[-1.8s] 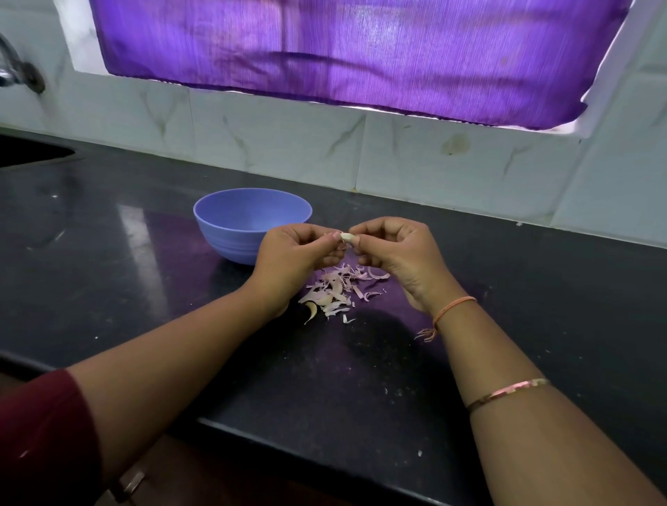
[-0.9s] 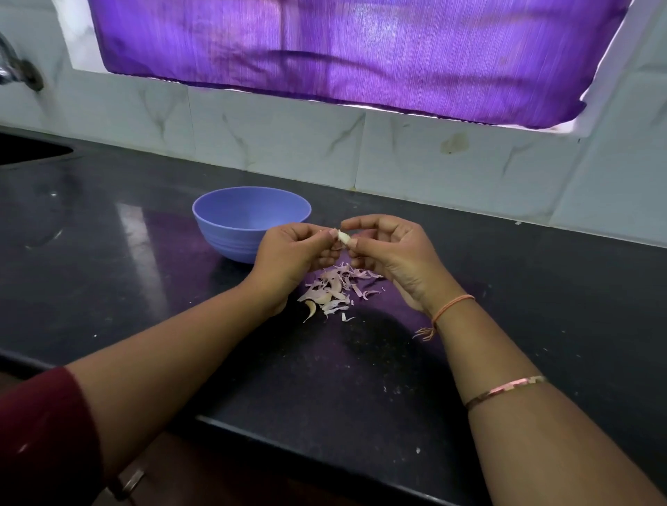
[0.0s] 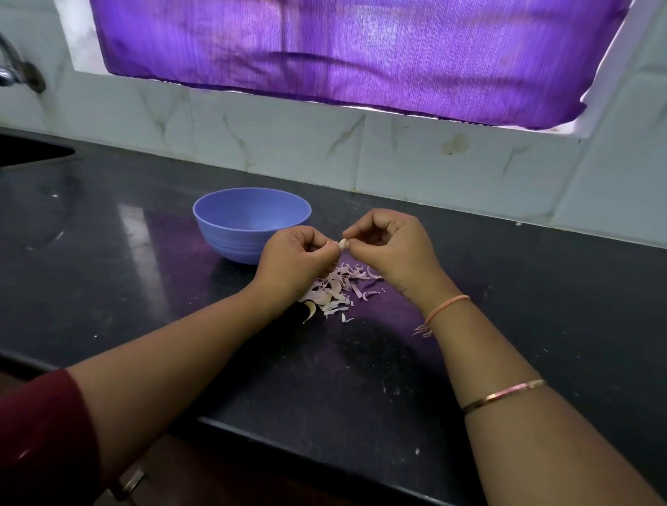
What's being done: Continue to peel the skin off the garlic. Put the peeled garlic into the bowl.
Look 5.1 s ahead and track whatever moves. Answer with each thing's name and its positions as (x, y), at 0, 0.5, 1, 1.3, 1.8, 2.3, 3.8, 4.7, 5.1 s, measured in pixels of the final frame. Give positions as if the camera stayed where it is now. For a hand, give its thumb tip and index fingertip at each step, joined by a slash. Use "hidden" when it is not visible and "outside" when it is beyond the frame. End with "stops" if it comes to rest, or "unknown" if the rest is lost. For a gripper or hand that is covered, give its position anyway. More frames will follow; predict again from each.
small white garlic clove: (344, 244) (356, 229) (338, 212) (290, 212) hidden hidden hidden hidden hidden
plump garlic clove: (336, 285) (336, 285) (336, 285) (336, 285) (336, 285) (336, 285) (350, 247) (370, 246) (388, 220)
left hand: (335, 243)/(337, 255) (341, 237)/(337, 260) (347, 259)/(345, 252) (338, 256)/(336, 256) (344, 262)/(336, 251) (317, 249)/(338, 248) (341, 249)/(342, 245) (336, 252)/(340, 247) (343, 249)/(340, 251)
right hand: (345, 244)/(345, 240) (363, 227)/(354, 227) (340, 213)/(350, 210) (295, 207)/(293, 210) (359, 228)/(354, 228) (335, 271)/(343, 279) (357, 260)/(347, 238) (366, 248)/(364, 237) (385, 214)/(381, 208)

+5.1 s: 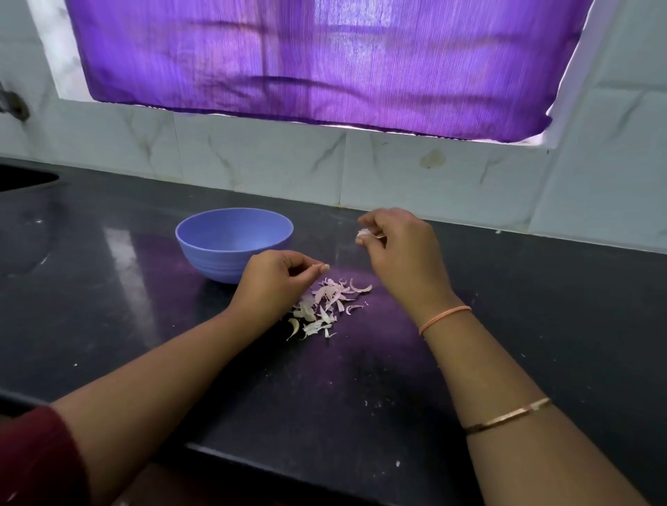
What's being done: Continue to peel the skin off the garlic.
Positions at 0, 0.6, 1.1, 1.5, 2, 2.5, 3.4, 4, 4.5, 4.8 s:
plump garlic clove: (365, 235) (347, 256) (336, 258) (334, 266) (331, 262) (331, 263) (349, 238) (338, 262) stops
left hand: (324, 264)/(322, 266) (320, 260)/(331, 250) (328, 258)/(333, 252) (327, 265)/(332, 266) (323, 258)/(328, 264) (317, 257)/(322, 266) (316, 266)/(317, 276) (327, 264)/(333, 258) (331, 263)/(338, 263) (327, 264)/(333, 263)
right hand: (363, 229)/(359, 223) (351, 253)/(348, 255) (340, 255)/(338, 257) (336, 264)/(337, 269) (337, 257)/(332, 259) (340, 260)/(341, 254) (343, 245)/(347, 236) (331, 267)/(338, 261) (333, 266)/(341, 265) (327, 272)/(336, 269)

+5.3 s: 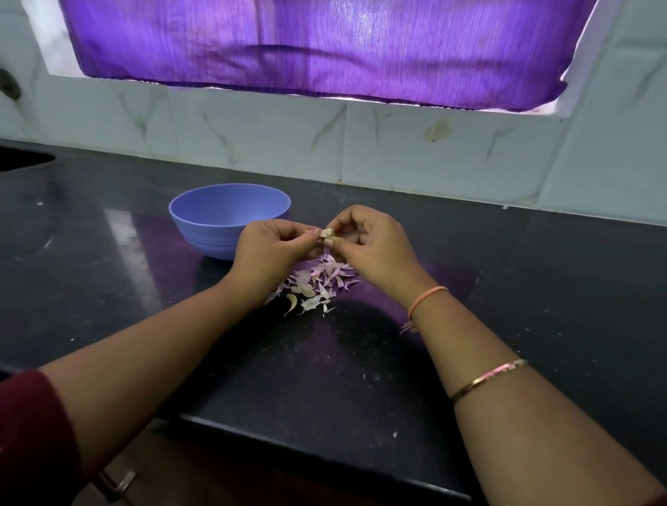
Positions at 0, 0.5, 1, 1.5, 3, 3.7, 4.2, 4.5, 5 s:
plump garlic clove: (327, 234) (340, 215) (348, 207) (346, 219) (330, 241) (325, 234) (328, 236) (356, 226) (349, 232)
left hand: (318, 230)/(324, 233) (312, 228)/(319, 231) (312, 229)/(317, 236) (317, 226)/(316, 244) (322, 237)/(329, 241) (314, 228)/(319, 232) (315, 231)/(321, 234) (315, 233)/(320, 238) (327, 244)/(326, 242)
right hand: (325, 242)/(329, 235) (337, 223)/(337, 213) (344, 215)/(349, 204) (337, 228)/(346, 220) (329, 246)/(327, 239) (346, 228)/(336, 231) (334, 231)/(332, 234) (359, 221)/(355, 225) (351, 234)/(345, 227)

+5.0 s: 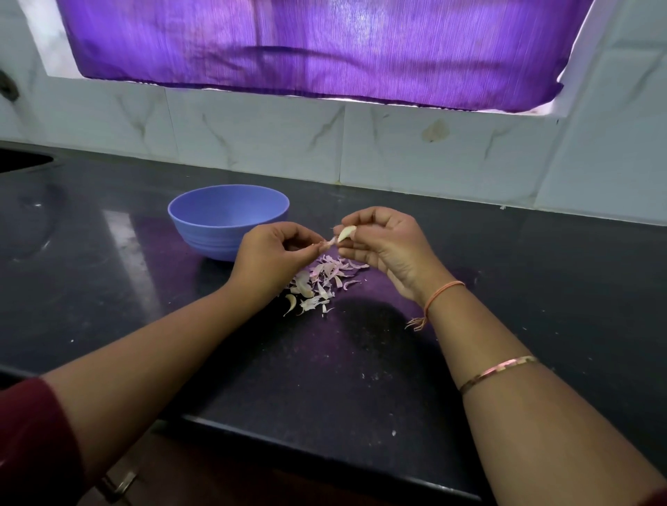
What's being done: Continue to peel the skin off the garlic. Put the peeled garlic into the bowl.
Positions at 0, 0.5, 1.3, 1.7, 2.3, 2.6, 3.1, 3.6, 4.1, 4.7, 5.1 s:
plump garlic clove: (347, 233) (335, 219) (273, 214) hidden hidden hidden hidden hidden hidden hidden hidden
slender garlic clove: (304, 289) (304, 289) (304, 289) (304, 289) (304, 287) (325, 273) (328, 249) (332, 240) (349, 231) (337, 240) (332, 244)
left hand: (325, 245)/(325, 242) (322, 248)/(324, 244) (300, 247)/(302, 261) (314, 248)/(322, 239) (306, 244)/(315, 240) (316, 241)/(320, 241) (320, 247)/(324, 229) (321, 247)/(328, 236) (320, 244)/(322, 241) (333, 248)/(334, 241) (325, 244)/(327, 247)
right hand: (349, 235)/(343, 228) (343, 217)/(343, 213) (277, 201)/(270, 202) (315, 220)/(313, 226) (302, 287)/(305, 276) (324, 269)/(315, 255) (338, 254)/(330, 240) (336, 246)/(335, 234) (350, 233)/(349, 226) (334, 247)/(331, 233) (331, 250)/(327, 239)

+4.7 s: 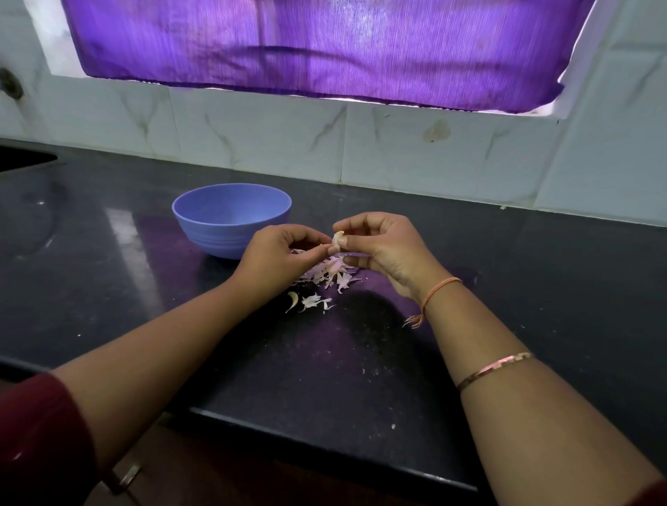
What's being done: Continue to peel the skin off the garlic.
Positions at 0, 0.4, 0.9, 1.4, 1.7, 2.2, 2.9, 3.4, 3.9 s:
slender garlic clove: (339, 239) (334, 243) (354, 254) (358, 227) (361, 209) (338, 234) (331, 244) (327, 248) (324, 247)
left hand: (335, 246)/(336, 239) (326, 243)/(329, 245) (326, 242)/(325, 244) (328, 241)/(326, 245) (329, 237)/(317, 260) (312, 241)/(327, 238) (326, 239)/(328, 238) (321, 242)/(323, 238) (320, 237)/(323, 236)
right hand: (336, 245)/(333, 232) (332, 249)/(329, 238) (354, 256)/(347, 249) (366, 264)/(361, 268) (367, 199)/(364, 203) (340, 240)/(334, 229) (336, 247)/(331, 240) (329, 252)/(325, 245) (326, 251)/(325, 246)

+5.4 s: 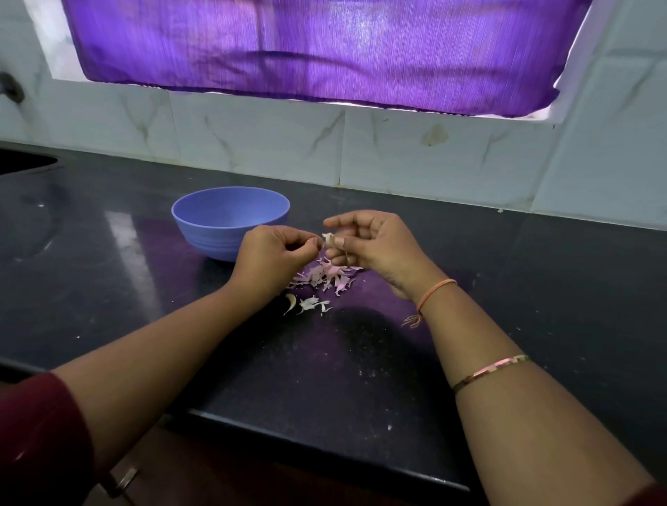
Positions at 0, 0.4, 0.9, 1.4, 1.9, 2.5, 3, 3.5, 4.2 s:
slender garlic clove: (329, 239) (332, 235) (339, 231) (346, 232) (348, 232) (347, 231) (346, 239) (344, 230) (347, 228)
left hand: (314, 236)/(318, 235) (320, 223)/(320, 240) (331, 226)/(335, 228) (337, 222)/(339, 231) (335, 224)/(326, 242) (339, 229)/(342, 232) (337, 231)/(339, 233) (334, 224)/(335, 227) (338, 225)/(343, 232)
right hand: (336, 243)/(326, 227) (340, 238)/(332, 225) (345, 232)/(339, 224) (351, 233)/(345, 220) (351, 233)/(343, 227) (346, 231)/(344, 226) (344, 242)/(342, 233) (346, 235)/(340, 229) (352, 229)/(342, 222)

